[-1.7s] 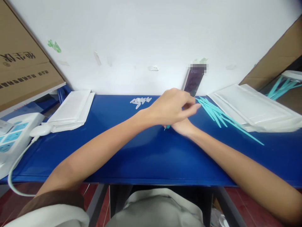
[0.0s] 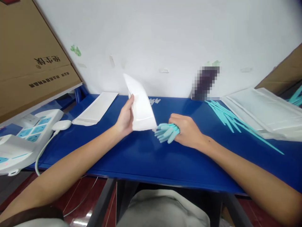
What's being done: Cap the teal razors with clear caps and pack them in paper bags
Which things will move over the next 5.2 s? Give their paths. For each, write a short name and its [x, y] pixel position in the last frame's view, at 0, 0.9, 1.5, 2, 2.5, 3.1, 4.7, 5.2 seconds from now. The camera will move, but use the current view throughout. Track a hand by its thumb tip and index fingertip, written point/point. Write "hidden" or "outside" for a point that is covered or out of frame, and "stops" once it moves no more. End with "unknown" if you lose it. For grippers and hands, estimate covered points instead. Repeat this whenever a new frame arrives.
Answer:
bundle of capped teal razors: [168, 132] [174, 114] [176, 113] [172, 116] [169, 116] [173, 116] hidden hidden
white paper bag: [141, 106] [140, 106] [140, 107] [137, 106] [126, 101] [124, 99] [162, 123] outside
left hand: [135, 93]/[145, 97] [149, 105]/[145, 107] [152, 110]/[146, 114] [151, 101]/[149, 113] [142, 99]/[144, 101] [152, 114]/[157, 115] [176, 108]/[193, 112] [242, 197]/[240, 205]
right hand: [167, 129]/[173, 134] [180, 117]/[176, 100] [186, 115]/[176, 101] [183, 118]/[170, 104] [177, 119]/[170, 115] [180, 118]/[175, 115] [170, 90]/[174, 84] outside/[294, 60]

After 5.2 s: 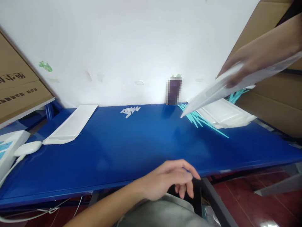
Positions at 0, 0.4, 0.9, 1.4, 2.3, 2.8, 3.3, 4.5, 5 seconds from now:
white paper bag: [231, 84] [220, 104] [216, 106] stops
bunch of uncapped teal razors: [193, 117] [193, 117] [190, 115] [164, 121] [154, 134] [151, 134] [146, 133] [152, 134] [152, 134]
teal razor: hidden hidden hidden hidden hidden hidden hidden [144, 125] [172, 110]
left hand: [194, 173]/[199, 182] [166, 148]/[153, 154] [132, 115]/[121, 120] [135, 126]/[123, 131] [124, 124]/[121, 129] [128, 119]/[128, 122] [129, 120]/[132, 118] [130, 123]/[128, 126] [146, 129]/[143, 136]
right hand: [223, 51]/[218, 75] [219, 96]/[235, 96] [186, 113]/[192, 109] [169, 127]/[168, 126] [164, 126]/[162, 126] [155, 124]/[152, 123] [156, 135]/[150, 133] [161, 124]/[164, 128] [164, 114]/[162, 123]

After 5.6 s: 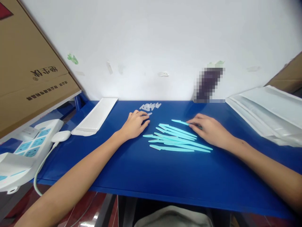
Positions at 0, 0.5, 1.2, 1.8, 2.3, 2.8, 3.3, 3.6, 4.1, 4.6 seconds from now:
teal razor: [186, 124] [184, 112] [179, 109] [176, 114] [177, 114] [172, 112] [173, 115] [171, 115] [175, 112] [174, 113]
clear razor cap: [150, 114] [161, 118] [162, 116] [163, 116] [163, 117] [163, 117] [164, 118] [165, 117] [170, 116] [171, 116]
left hand: [149, 121]/[150, 119] [157, 118]/[161, 111] [159, 117]/[159, 117] [160, 117]/[159, 118] [160, 117]/[160, 119] [161, 117]/[162, 119] [161, 118]/[162, 120] [161, 117]/[162, 120] [154, 109]/[156, 110] [155, 113]/[160, 105]
right hand: [191, 124]/[186, 124] [186, 113]/[185, 114] [183, 111]/[185, 114] [179, 116]/[179, 120] [180, 115]/[178, 118] [182, 112]/[176, 114] [184, 114]/[178, 117] [177, 118]/[174, 120] [179, 112]/[177, 113] [177, 127]/[176, 127]

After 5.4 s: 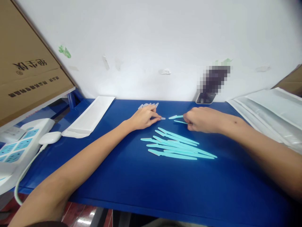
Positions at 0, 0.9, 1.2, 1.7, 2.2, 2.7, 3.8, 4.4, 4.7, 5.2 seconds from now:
teal razor: [185, 123] [179, 123] [179, 123] [178, 124] [176, 124] [172, 124] [181, 120] [182, 122] [189, 127] [177, 117]
clear razor cap: [162, 119] [164, 124] [166, 123] [166, 124] [165, 123] [167, 124] [172, 120] [173, 124] [172, 120] [169, 117]
left hand: [160, 119]/[162, 119] [164, 125]/[163, 125] [164, 124]/[163, 125] [163, 125]/[163, 126] [163, 124]/[163, 126] [166, 125]/[166, 125] [163, 121]/[162, 120] [158, 119]/[163, 121] [161, 117]/[166, 115] [167, 117]/[166, 121]
right hand: [190, 125]/[194, 127] [180, 124]/[184, 129] [181, 124]/[181, 128] [179, 126]/[182, 131] [180, 126]/[184, 132] [176, 124]/[175, 126] [186, 123]/[186, 123] [185, 123]/[187, 125] [182, 126]/[190, 128] [180, 120]/[184, 123]

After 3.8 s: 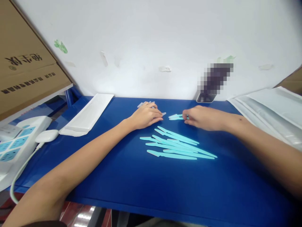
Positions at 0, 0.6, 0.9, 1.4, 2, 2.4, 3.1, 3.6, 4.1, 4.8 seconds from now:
teal razor: [181, 119] [182, 121] [190, 126] [178, 116] [183, 122] [178, 120] stops
teal razor: hidden hidden hidden hidden [178, 137] [178, 137] [178, 137] [179, 137] [193, 133] [187, 125]
clear razor cap: [163, 114] [162, 118] [161, 114] [161, 112] [160, 109] [166, 115] [168, 118] [168, 118] [168, 126] [169, 124]
left hand: [163, 119]/[162, 118] [157, 117]/[163, 120] [161, 115]/[166, 113] [167, 116]/[166, 120] [162, 113]/[168, 107] [166, 120]/[166, 118] [166, 118]/[168, 120] [165, 120]/[167, 121] [169, 128]/[167, 128] [167, 126]/[166, 126]
right hand: [186, 121]/[186, 122] [185, 122]/[187, 124] [182, 125]/[190, 127] [180, 119]/[185, 121] [182, 120]/[184, 122] [176, 135]/[181, 139] [180, 134]/[184, 136] [178, 136]/[182, 136] [198, 134]/[198, 135] [197, 130]/[192, 128]

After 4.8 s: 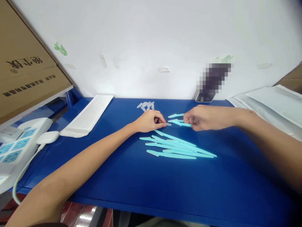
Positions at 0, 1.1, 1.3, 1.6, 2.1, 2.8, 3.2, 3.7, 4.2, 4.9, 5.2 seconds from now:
teal razor: [186, 125] [178, 124] [178, 123] stops
teal razor: [176, 138] [176, 138] [176, 138] [176, 138] [180, 137] [185, 123] [184, 126] [174, 126] [177, 126] stops
teal razor: hidden hidden hidden hidden hidden hidden hidden hidden [190, 149] [192, 147] [181, 123]
clear razor cap: hidden hidden hidden [162, 113] [163, 117] [168, 120] [169, 126] [167, 126] [170, 124] stops
left hand: [167, 126]/[166, 126] [163, 114]/[164, 112] [159, 115]/[160, 112] [159, 117]/[165, 118] [159, 116]/[165, 118] [167, 120]/[165, 122] [168, 127]/[167, 127] [168, 127]/[163, 128] [158, 115]/[159, 109] [163, 120]/[164, 122] [163, 120]/[164, 120]
right hand: [196, 129]/[191, 128] [180, 127]/[185, 128] [184, 120]/[184, 121] [190, 137]/[182, 132] [186, 138]/[189, 139] [190, 125]/[194, 126] [192, 129]/[191, 129] [176, 128]/[179, 131] [180, 142]/[184, 140] [192, 145]/[194, 146] [188, 130]/[192, 130]

